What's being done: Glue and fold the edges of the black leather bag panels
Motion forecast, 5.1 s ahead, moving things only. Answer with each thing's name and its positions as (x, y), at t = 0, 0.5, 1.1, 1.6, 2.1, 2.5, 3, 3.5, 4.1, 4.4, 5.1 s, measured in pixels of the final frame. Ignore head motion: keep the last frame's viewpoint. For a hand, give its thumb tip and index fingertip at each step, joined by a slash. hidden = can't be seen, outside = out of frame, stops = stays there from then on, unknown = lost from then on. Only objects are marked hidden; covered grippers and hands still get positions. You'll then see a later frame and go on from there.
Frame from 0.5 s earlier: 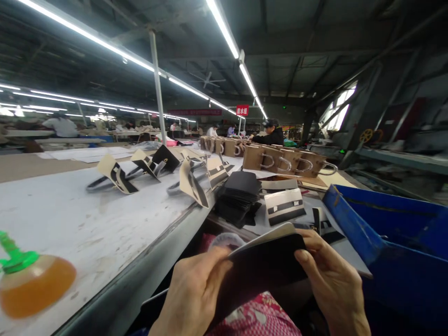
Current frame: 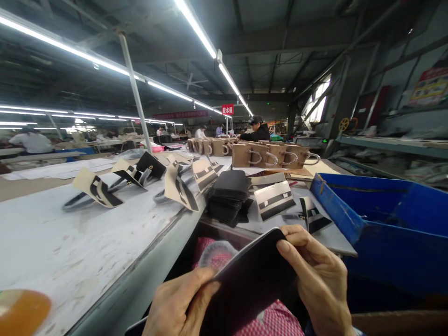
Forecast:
black and cream bag panel with wrapped handle: (245, 285) (248, 279) (258, 280) (259, 284) (265, 286) (259, 286) (259, 288) (245, 284) (208, 299) (189, 291) (206, 279)
left hand: (213, 282)/(219, 280) (236, 258)/(247, 251) (247, 249)/(256, 245) (246, 257)/(258, 253) (249, 271)/(254, 267) (239, 261)/(247, 258) (256, 259)/(267, 269) (239, 246)/(248, 253) (200, 248)/(203, 257) (177, 242)/(201, 242) (188, 243)/(191, 231)
right hand: (279, 241)/(281, 254) (271, 248)/(277, 263) (271, 247)/(275, 262) (265, 250)/(275, 266) (283, 239)/(286, 253) (292, 234)/(291, 238) (291, 248)/(290, 253) (284, 248)/(268, 246) (231, 263)/(217, 247) (214, 265)/(210, 261) (226, 246)/(226, 244)

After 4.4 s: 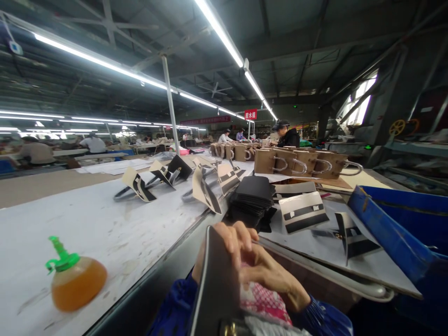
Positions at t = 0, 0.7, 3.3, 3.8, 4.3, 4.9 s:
black and cream bag panel with wrapped handle: (221, 289) (235, 282) (232, 268) (238, 275) (227, 265) (232, 289)
left hand: (213, 241)/(230, 245) (218, 243)/(220, 232) unknown
right hand: (245, 270)/(236, 265) (255, 253)/(254, 251) (263, 241)/(266, 252) (267, 244)/(273, 246) (255, 255)/(255, 262) (240, 257)/(246, 263)

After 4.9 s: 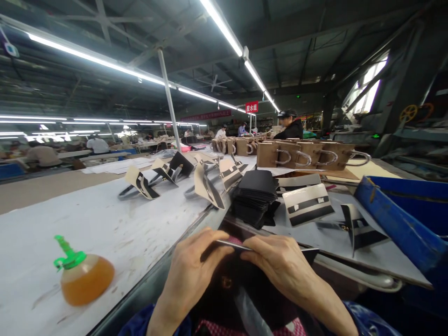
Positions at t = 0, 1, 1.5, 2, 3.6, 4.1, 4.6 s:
black and cream bag panel with wrapped handle: (234, 285) (246, 287) (302, 273) hidden hidden hidden hidden
cream bag panel with black stripes and handle: (207, 187) (207, 187) (207, 187) (207, 187) (202, 187) (186, 197) (255, 258)
left hand: (225, 247)/(228, 238) (197, 224)/(204, 231) (196, 220)/(197, 219) (183, 225)/(183, 231) (213, 201)/(203, 195) (175, 198)/(175, 198) (221, 269)/(222, 249)
right hand: (242, 253)/(248, 258) (295, 266)/(291, 265) (345, 239)/(342, 248) (350, 178)/(348, 181) unknown

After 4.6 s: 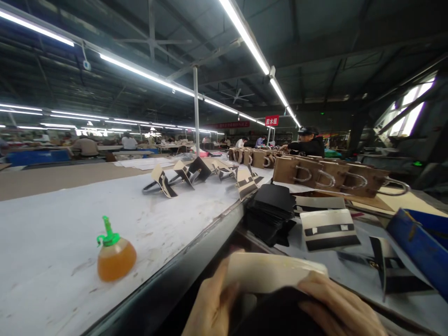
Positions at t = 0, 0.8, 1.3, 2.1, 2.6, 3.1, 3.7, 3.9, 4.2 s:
cream bag panel with black stripes and handle: (273, 273) (292, 266) (283, 265) (272, 274) (289, 276) (283, 276) (277, 275) (273, 276) (269, 280)
plain black leather panel: hidden (296, 315) (293, 317) (282, 324) (283, 327) (284, 329) (274, 333) (273, 334) (270, 331)
left hand: (242, 275)/(241, 257) (278, 289)/(274, 254) (281, 295)/(278, 253) (265, 274)/(275, 282) (254, 286)/(263, 274) (252, 283)/(259, 279) (243, 279)/(250, 293) (242, 278)/(250, 290) (241, 278)/(248, 289)

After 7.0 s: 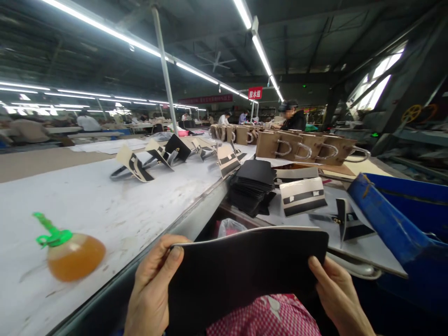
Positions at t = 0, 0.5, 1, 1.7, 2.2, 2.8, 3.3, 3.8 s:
cream bag panel with black stripes and handle: (249, 231) (284, 228) (290, 227) (286, 238) (285, 237) (285, 246) (288, 247) (281, 249)
plain black leather panel: (242, 273) (284, 271) (290, 276) (281, 279) (288, 283) (288, 288) stops
left hand: (180, 245)/(184, 251) (214, 246)/(223, 238) (250, 236)/(255, 228) (259, 251)/(266, 242) (263, 252)/(273, 247) (259, 263)/(270, 273) (261, 263)/(268, 275) (266, 265)/(271, 254)

